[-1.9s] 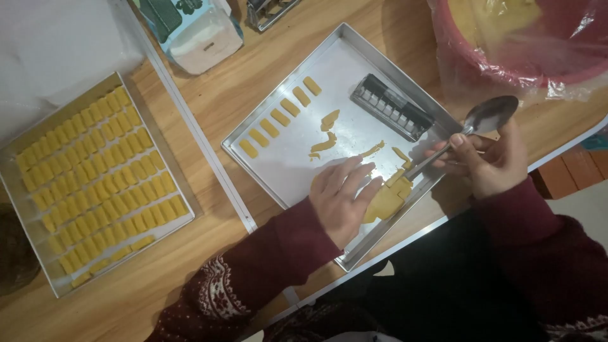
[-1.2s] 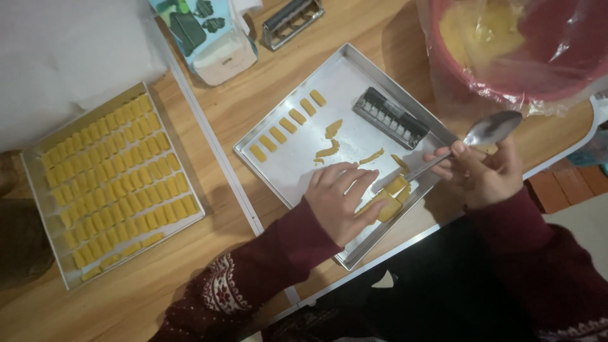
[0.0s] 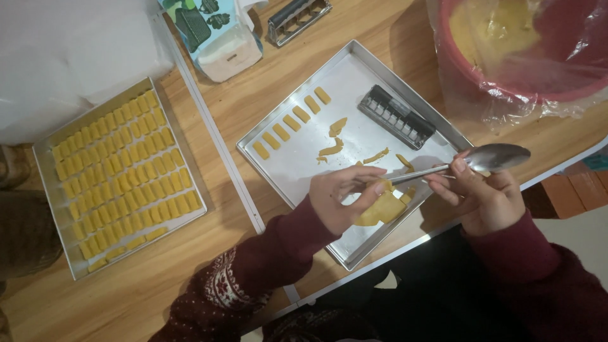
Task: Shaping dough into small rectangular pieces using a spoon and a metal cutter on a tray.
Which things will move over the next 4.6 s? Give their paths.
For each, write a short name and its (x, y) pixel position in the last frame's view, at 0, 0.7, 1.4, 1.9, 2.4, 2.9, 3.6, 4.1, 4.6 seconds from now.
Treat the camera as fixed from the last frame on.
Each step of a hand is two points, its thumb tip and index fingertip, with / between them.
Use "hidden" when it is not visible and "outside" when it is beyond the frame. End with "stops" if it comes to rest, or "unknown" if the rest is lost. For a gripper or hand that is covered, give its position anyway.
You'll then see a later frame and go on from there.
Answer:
left hand: (386, 191)/(387, 173) (389, 196)/(386, 180) (393, 196)/(385, 177) (396, 200)/(383, 175) (390, 200)/(388, 185) (390, 208)/(391, 188) (393, 204)/(388, 188) (389, 208)/(387, 189) (386, 203)/(388, 189)

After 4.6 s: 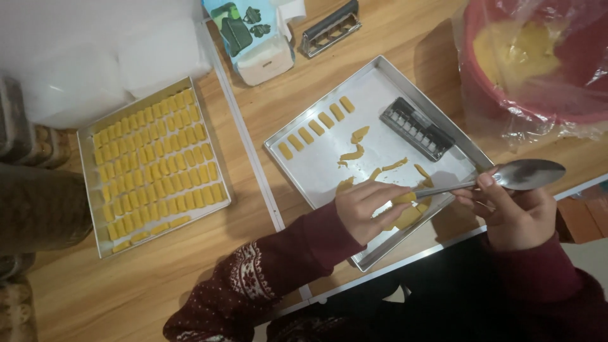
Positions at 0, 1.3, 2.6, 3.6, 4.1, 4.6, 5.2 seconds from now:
metal spoon: (478, 183) (478, 190) (481, 184) (495, 178) (588, 199) (497, 199) (453, 224)
black and metal dough cutter: (416, 129) (416, 129) (416, 129) (416, 129) (425, 134) (413, 188) (395, 196)
small rectangular dough piece: (404, 198) (358, 95) stops
left hand: (405, 207)/(408, 194) (360, 101)/(365, 94) (364, 104)/(366, 98) (396, 197)/(399, 193) (400, 126)/(442, 114) (389, 182)/(439, 176) (391, 178)/(409, 190)
right hand: (481, 177)/(482, 178) (487, 184)/(487, 186) (488, 182)/(490, 182) (516, 170)/(508, 178) (595, 184)/outside (477, 205)/(477, 191) (444, 228)/(430, 211)

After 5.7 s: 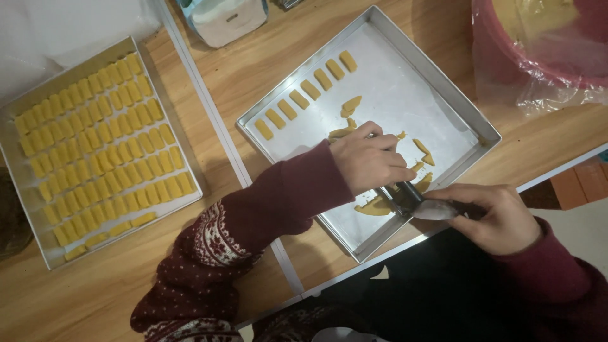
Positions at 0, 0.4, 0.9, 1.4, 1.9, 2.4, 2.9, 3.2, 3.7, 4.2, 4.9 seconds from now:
metal spoon: (452, 208) (451, 207) (451, 205) (454, 201) (455, 200) (453, 199) (451, 197) (450, 197) (447, 200) (444, 199) (440, 176)
left hand: (368, 162)/(407, 174) (370, 169)/(405, 176) (370, 170)/(410, 174) (374, 169)/(417, 172) (383, 164)/(413, 169) (378, 170)/(408, 173) (378, 167)/(402, 172) (380, 169)/(405, 173) (375, 175)/(402, 178) (366, 184)/(404, 177) (409, 163)/(420, 142)
right hand: (440, 214)/(425, 195) (440, 213)/(427, 194) (441, 213)/(427, 193) (450, 209)/(435, 189) (452, 210)/(435, 189) (445, 207)/(434, 189) (442, 203)/(423, 196) (440, 204)/(422, 198) (435, 208)/(422, 205) (438, 204)/(424, 208) (414, 200)/(423, 191)

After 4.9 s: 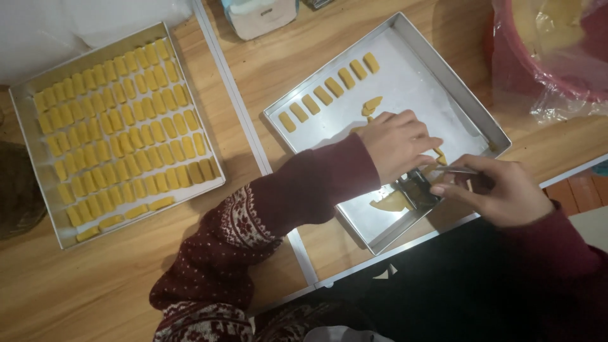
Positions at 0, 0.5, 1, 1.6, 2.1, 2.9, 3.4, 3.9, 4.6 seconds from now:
metal spoon: (461, 173) (444, 180) (443, 180) (444, 186) (438, 186) (435, 184) (436, 186) (446, 186) (482, 138)
black and metal dough cutter: (408, 176) (401, 175) (400, 175) (401, 175) (400, 175) (399, 173) (395, 172) (401, 174) (432, 126)
left hand: (429, 160)/(440, 141) (424, 163)/(418, 169) (413, 174)/(419, 170) (422, 166)/(412, 169) (418, 163)/(408, 174) (418, 163)/(408, 174) (398, 170)/(409, 164) (415, 168)/(423, 167) (425, 120)/(444, 97)
right hand: (435, 194)/(442, 187) (427, 192)/(441, 194) (436, 190)/(435, 183) (429, 195)/(434, 196) (435, 190)/(430, 187) (430, 190)/(434, 192) (423, 195)/(432, 191) (435, 196)/(440, 195) (471, 140)/(470, 135)

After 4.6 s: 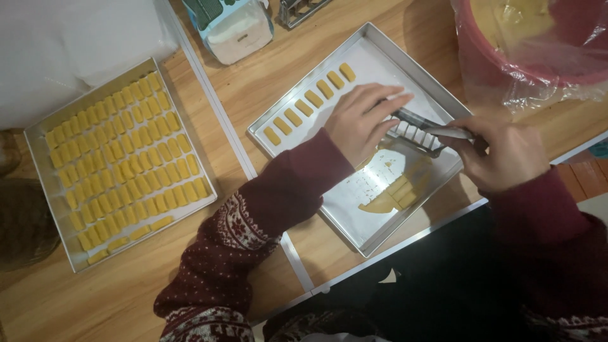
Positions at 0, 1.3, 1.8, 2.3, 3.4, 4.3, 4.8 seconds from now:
metal spoon: (458, 134) (514, 143) (467, 154) (459, 155) (456, 161) stops
black and metal dough cutter: (407, 127) (413, 113) stops
left hand: (397, 122)/(409, 99) (368, 197)/(381, 179) (371, 191)/(382, 180) stops
right hand: (446, 137)/(447, 132) (563, 170)/(551, 146) (473, 147)/(451, 152) (462, 151)/(460, 148) (460, 158)/(456, 154) stops

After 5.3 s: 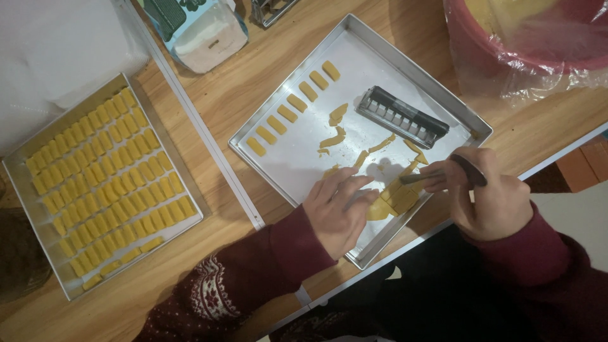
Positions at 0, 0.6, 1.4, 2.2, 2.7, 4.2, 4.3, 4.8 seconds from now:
metal spoon: (450, 172) (451, 173) (451, 180) (466, 163) (453, 154) (456, 152) (455, 152) (447, 154)
left hand: (355, 200)/(376, 194) (357, 202)/(374, 195) (360, 203)/(375, 195) (362, 203)/(372, 193) (364, 202)/(370, 192) (352, 226)/(367, 191) stops
right hand: (452, 170)/(450, 163) (451, 170)/(454, 165) (452, 178)/(451, 170) (479, 151)/(475, 148) (464, 145)/(460, 140) (457, 142)/(469, 134) (455, 141)/(469, 134) (448, 145)/(461, 138)

